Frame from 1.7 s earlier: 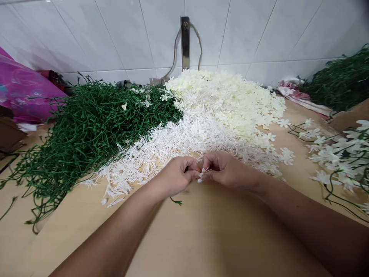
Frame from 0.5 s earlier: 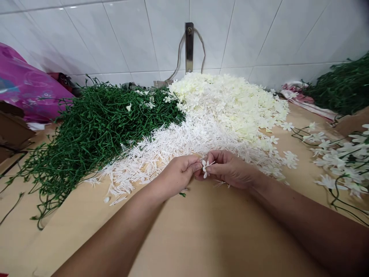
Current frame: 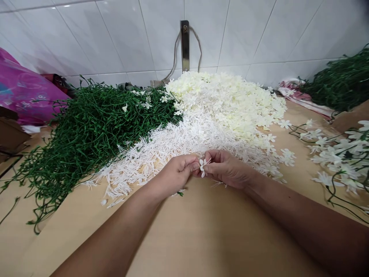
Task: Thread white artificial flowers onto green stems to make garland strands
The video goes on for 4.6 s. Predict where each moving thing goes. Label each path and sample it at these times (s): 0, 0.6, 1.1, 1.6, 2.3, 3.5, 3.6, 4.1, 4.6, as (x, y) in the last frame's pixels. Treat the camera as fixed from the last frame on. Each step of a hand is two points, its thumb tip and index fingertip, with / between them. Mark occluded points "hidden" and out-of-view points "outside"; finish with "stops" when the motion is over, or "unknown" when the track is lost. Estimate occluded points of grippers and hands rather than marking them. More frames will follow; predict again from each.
green plastic stem: (180, 193) (181, 193) (184, 169) (192, 145) (169, 144) (202, 188) stops
white artificial flower: (202, 167) (201, 168) (203, 161) (212, 149) (176, 178) (228, 211) stops
left hand: (200, 164)/(197, 176) (201, 164)/(195, 176) (198, 161)/(195, 174) (179, 154)/(184, 148) (179, 149)/(175, 154) (218, 120)/(216, 121) (233, 120)/(231, 120) (243, 120)/(239, 122) (199, 129)/(194, 132)
right hand: (202, 170)/(210, 166) (201, 171)/(207, 165) (208, 165)/(210, 160) (213, 151)/(218, 149) (222, 182)/(224, 185) (290, 87)/(298, 92) (303, 83)/(311, 84) (293, 85)/(296, 89) (228, 129)/(229, 130)

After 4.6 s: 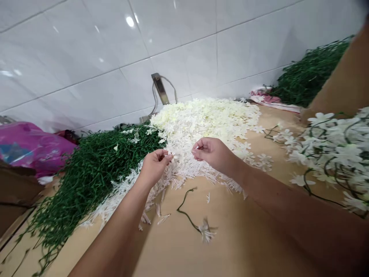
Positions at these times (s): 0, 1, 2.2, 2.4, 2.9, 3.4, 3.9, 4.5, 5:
green plastic stem: (181, 211) (181, 211) (181, 211) (181, 211) (181, 211) (181, 211) (181, 213) (170, 201) (168, 193)
white artificial flower: (206, 232) (206, 232) (206, 232) (206, 232) (206, 232) (206, 232) (206, 232) (187, 216) (188, 201)
white artificial flower: (171, 157) (186, 167) (183, 166) (183, 166) (183, 167) (182, 166) (187, 164) (178, 176) (180, 174)
left hand: (174, 155)/(171, 158) (189, 169)/(190, 161) (185, 168)/(184, 166) (185, 168)/(184, 165) (183, 167)/(183, 163) (183, 166)/(181, 161) (187, 198)/(189, 200) (177, 178)/(177, 182) (174, 172)/(174, 179)
right hand: (192, 152)/(195, 153) (187, 164)/(190, 164) (191, 165)/(190, 168) (189, 165)/(190, 167) (186, 169)/(186, 172) (182, 168)/(186, 165) (186, 164)/(189, 164) (179, 176)/(184, 177) (179, 173)/(185, 174)

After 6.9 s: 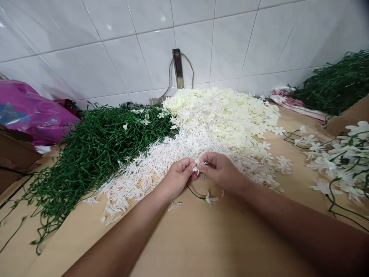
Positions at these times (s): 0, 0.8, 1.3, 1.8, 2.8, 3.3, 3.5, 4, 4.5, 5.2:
green plastic stem: (191, 189) (194, 191) (221, 147) hidden hidden hidden hidden hidden hidden hidden
white artificial flower: (197, 168) (198, 170) (242, 140) hidden hidden hidden hidden hidden hidden hidden
left hand: (200, 162)/(196, 174) (202, 165)/(195, 179) (195, 158)/(200, 169) (201, 171)/(204, 180) (205, 175)/(205, 184) (226, 142)/(223, 140) (235, 131)/(232, 133) (232, 130)/(230, 128) (216, 137)/(215, 139) (205, 136)/(204, 131)
right hand: (197, 167)/(202, 169) (199, 170)/(203, 170) (242, 141)/(249, 144) (355, 101)/(344, 94) (228, 146)/(232, 147) (238, 133)/(246, 139) (239, 136)/(245, 141) (227, 135)/(233, 138) (240, 114)/(243, 120) (218, 129)/(217, 132)

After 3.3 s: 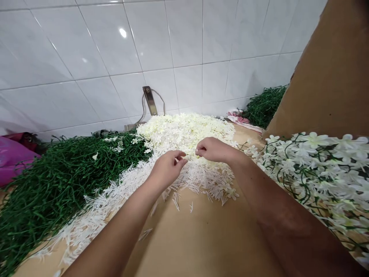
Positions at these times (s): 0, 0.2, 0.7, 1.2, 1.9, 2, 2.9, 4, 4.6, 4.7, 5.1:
white artificial flower: hidden hidden hidden hidden (170, 156) (163, 161) (159, 166) (163, 167) stops
left hand: (186, 162)/(186, 160) (193, 152)/(192, 154) (188, 152)/(187, 151) (184, 157)/(184, 159) (171, 159)/(170, 155) (168, 164)/(165, 164) (164, 169)/(161, 170) (163, 170)/(166, 163) (161, 172)/(166, 162) (161, 171)/(166, 162) (160, 165)/(163, 161)
right hand: (197, 153)/(203, 157) (197, 156)/(202, 159) (185, 157)/(192, 158) (193, 139)/(196, 143) (178, 152)/(178, 155) (169, 163)/(170, 163) (171, 160)/(173, 161) (171, 167)/(169, 170) (169, 168)/(166, 171) (169, 169)/(166, 171) (164, 165)/(168, 166)

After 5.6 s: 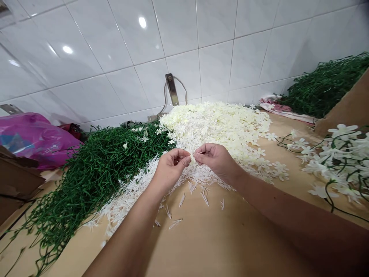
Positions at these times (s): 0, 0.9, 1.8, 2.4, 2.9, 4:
left hand: (192, 159)/(190, 158) (197, 160)/(191, 160) (195, 159)/(192, 157) (192, 160)/(190, 166) (192, 160)/(190, 165) (102, 133)/(98, 131)

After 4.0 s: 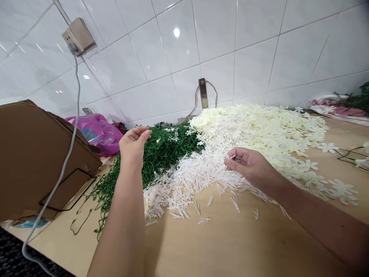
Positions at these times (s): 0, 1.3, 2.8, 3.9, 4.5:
white artificial flower: (227, 160) (228, 164) (225, 167) (223, 168) (225, 165)
green plastic stem: hidden (202, 183) (200, 193) stops
left hand: (150, 130)/(147, 128) (223, 162)/(221, 169) (224, 166)/(221, 175) (223, 169)/(219, 178) (227, 164)/(223, 176)
right hand: (224, 161)/(228, 161) (227, 160)/(231, 160) (224, 169)/(230, 166) (225, 168)/(230, 169) (225, 166)/(229, 163)

